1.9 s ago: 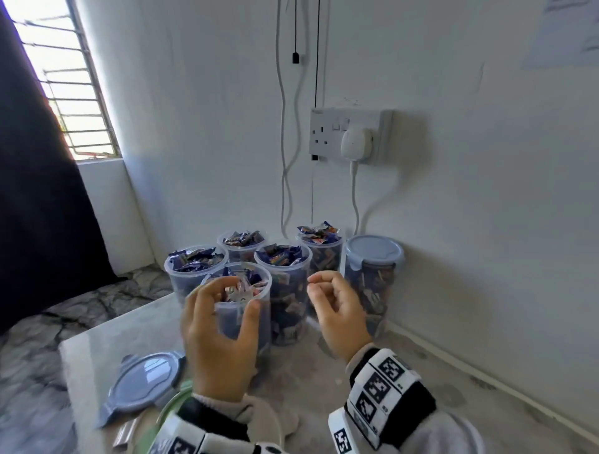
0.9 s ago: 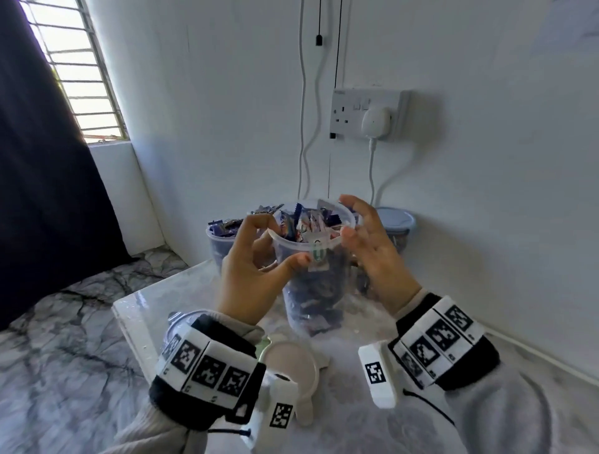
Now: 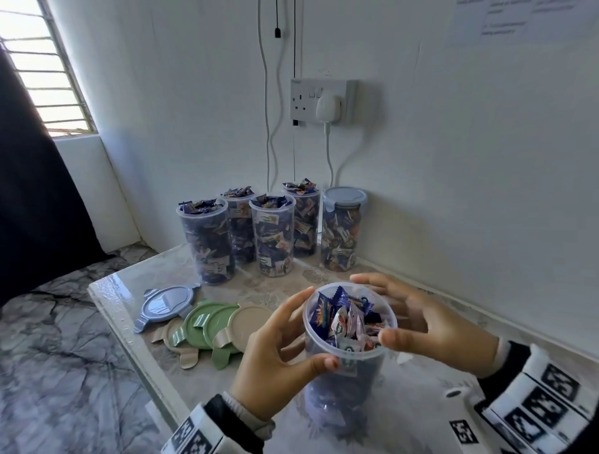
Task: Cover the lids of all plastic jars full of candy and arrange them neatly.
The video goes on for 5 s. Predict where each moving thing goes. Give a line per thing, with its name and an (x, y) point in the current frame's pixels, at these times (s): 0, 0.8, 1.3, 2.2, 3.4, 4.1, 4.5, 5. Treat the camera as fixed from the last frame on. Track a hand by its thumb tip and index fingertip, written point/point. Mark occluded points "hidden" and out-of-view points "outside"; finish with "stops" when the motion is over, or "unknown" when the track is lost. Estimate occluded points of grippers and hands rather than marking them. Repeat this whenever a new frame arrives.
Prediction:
clear plastic candy jar: (344, 363) (345, 371) (345, 371) (345, 371) (342, 382) (340, 377) (338, 380) (357, 393)
beige clip-on lid: (252, 329) (252, 329) (265, 330) (335, 284) (345, 310) (345, 315) (345, 318) (367, 316)
left hand: (343, 366)/(314, 292) (300, 313)/(290, 292) (265, 362)/(273, 295) (349, 330)/(364, 267) (357, 389)/(321, 315) (354, 387)/(319, 316) (355, 385)/(320, 312) (377, 404)/(335, 322)
right hand: (375, 336)/(351, 279) (328, 336)/(316, 325) (415, 318)/(367, 286) (464, 317)/(430, 262) (337, 360)/(312, 281) (376, 367)/(288, 301) (369, 366)/(290, 304) (334, 335)/(355, 291)

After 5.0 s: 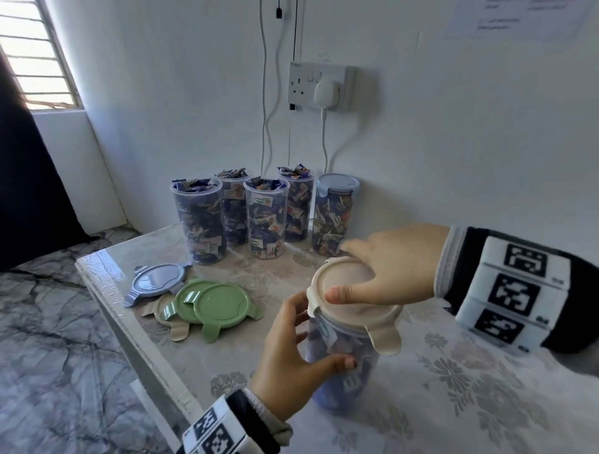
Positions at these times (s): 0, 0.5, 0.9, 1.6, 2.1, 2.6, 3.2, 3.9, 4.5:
clear plastic candy jar: (343, 354) (344, 353) (349, 354) (369, 356) (371, 359) (378, 373) (378, 373) (385, 354) (382, 259)
beige clip-on lid: (354, 293) (348, 299) (352, 295) (380, 296) (378, 299) (390, 311) (387, 316) (398, 295) (390, 218)
left hand: (361, 365)/(325, 293) (358, 365)/(323, 293) (367, 374)/(324, 291) (366, 357)/(342, 304) (377, 368)/(346, 300) (392, 388)/(355, 303) (392, 388)/(358, 303) (379, 369)/(368, 289) (386, 268)/(369, 216)
right hand: (324, 301)/(345, 267) (375, 347)/(299, 278) (346, 344)/(321, 265) (412, 347)/(334, 270) (382, 351)/(347, 274) (395, 366)/(344, 276) (402, 366)/(347, 277) (411, 351)/(429, 275) (397, 227)/(403, 211)

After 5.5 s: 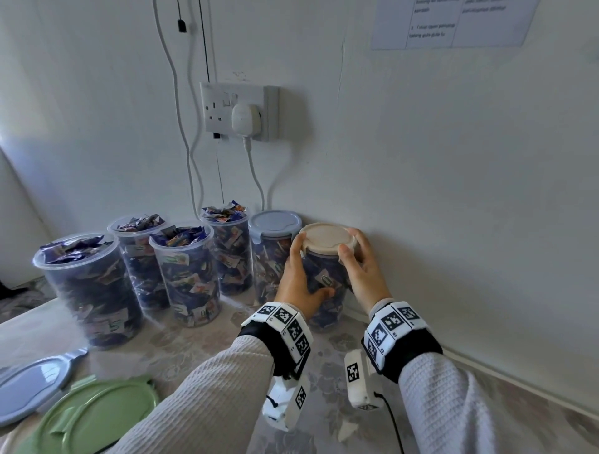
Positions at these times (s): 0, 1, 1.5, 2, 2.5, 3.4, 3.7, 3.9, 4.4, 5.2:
clear plastic candy jar: (327, 281) (310, 276) stops
clear plastic candy jar: (188, 277) (179, 271) (176, 294) (164, 408) (149, 413) (172, 412) (172, 412) (172, 412) (172, 412) (165, 422)
green clip-on lid: (110, 417) (110, 417) (110, 417) (110, 417) (110, 417) (110, 417) (104, 435) (116, 429) (126, 287) (129, 357)
left hand: (333, 290)/(304, 229) (178, 257)/(156, 235) (159, 287)/(154, 259) (117, 414)/(145, 350) (118, 421)/(174, 321) (121, 417)/(158, 363) outside/(161, 403) outside/(166, 398) (97, 324)/(182, 264) (118, 447)/(175, 307)
right hand: (336, 244)/(341, 228) (202, 237)/(201, 222) (206, 231)/(201, 228) (206, 358)/(210, 329) (164, 399)/(149, 335) (178, 337)/(173, 327) (210, 374)/(224, 339) (196, 386)/(229, 335) (161, 411)/(238, 321) (120, 382)/(157, 287)

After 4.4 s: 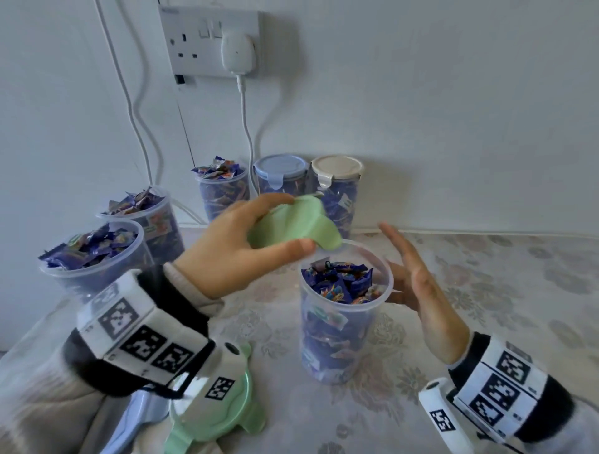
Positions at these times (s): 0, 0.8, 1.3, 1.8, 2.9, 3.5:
green clip-on lid: (288, 225) (342, 264) (332, 258) (328, 262) (338, 263) (358, 267)
left hand: (314, 250)/(304, 198) (349, 340)/(303, 240) (343, 329)/(316, 267) (342, 327)/(314, 263) (354, 354)/(301, 269) (359, 327)/(326, 261)
right hand: (421, 272)/(381, 221) (346, 287)/(315, 215) (330, 298)/(299, 230) (330, 321)/(299, 226) (304, 304)/(350, 252) (374, 313)/(301, 243)

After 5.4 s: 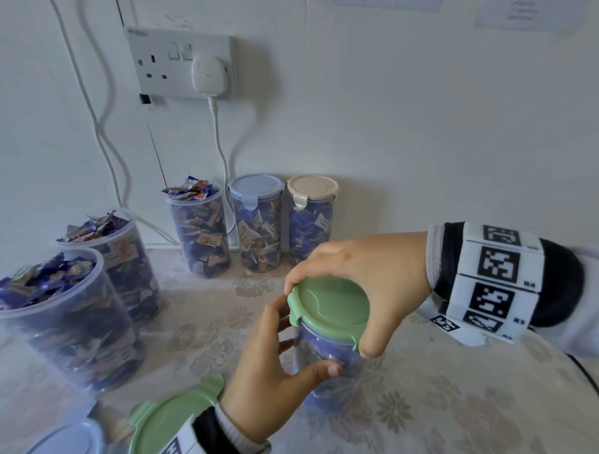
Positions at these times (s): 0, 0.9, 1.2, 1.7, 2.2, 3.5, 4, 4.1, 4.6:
clear plastic candy jar: (330, 358) (346, 364) (346, 364) (361, 355) (390, 279) (368, 225) (367, 223) stops
green clip-on lid: (335, 305) (354, 306) (355, 309) (373, 298) (398, 229) (369, 187) stops
left hand: (346, 367)/(305, 293) (356, 374)/(317, 299) (356, 375)/(319, 297) (355, 378)/(338, 303) (393, 292)/(379, 239) (363, 232)/(369, 191) (360, 230)/(367, 185) (361, 229)/(366, 183) (288, 244)/(297, 234)
right hand: (332, 349)/(296, 269) (372, 347)/(302, 266) (364, 347)/(300, 266) (401, 356)/(399, 263) (431, 247)/(420, 215) (385, 205)/(385, 187) (383, 203)/(384, 183) (381, 204)/(384, 182) (332, 224)/(336, 213)

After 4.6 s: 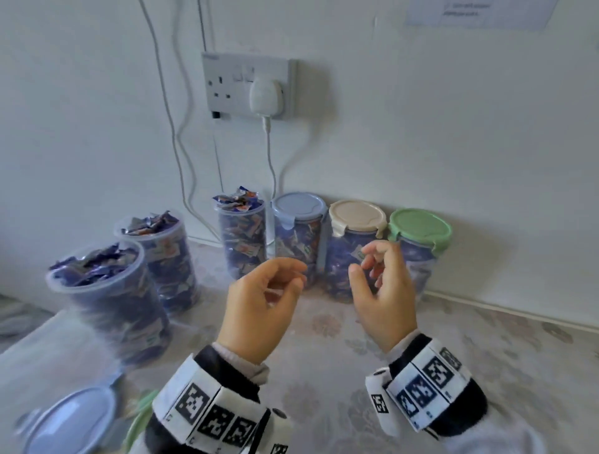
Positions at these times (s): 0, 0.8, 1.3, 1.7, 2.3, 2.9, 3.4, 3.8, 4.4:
clear plastic candy jar: (114, 304) (84, 319) (165, 340) (226, 383) (226, 380) (230, 385) stops
green clip-on lid: (143, 418) (143, 418) (143, 418) (143, 418) (143, 418) (143, 418) (177, 411) (176, 309) (242, 328)
left hand: (301, 278)/(310, 272) (80, 296)/(61, 275) (157, 329)/(158, 288) (224, 385)/(221, 329) (213, 385)/(228, 295) (191, 419)/(217, 354) outside/(199, 369) (166, 379)/(205, 263) (208, 426)/(207, 259)
right hand: (355, 266)/(361, 255) (110, 279)/(118, 253) (193, 300)/(220, 241) (256, 372)/(276, 283) (241, 354)/(217, 336) (245, 310)/(238, 296) (281, 331)/(271, 296) (296, 347)/(290, 289) (260, 339)/(248, 273)

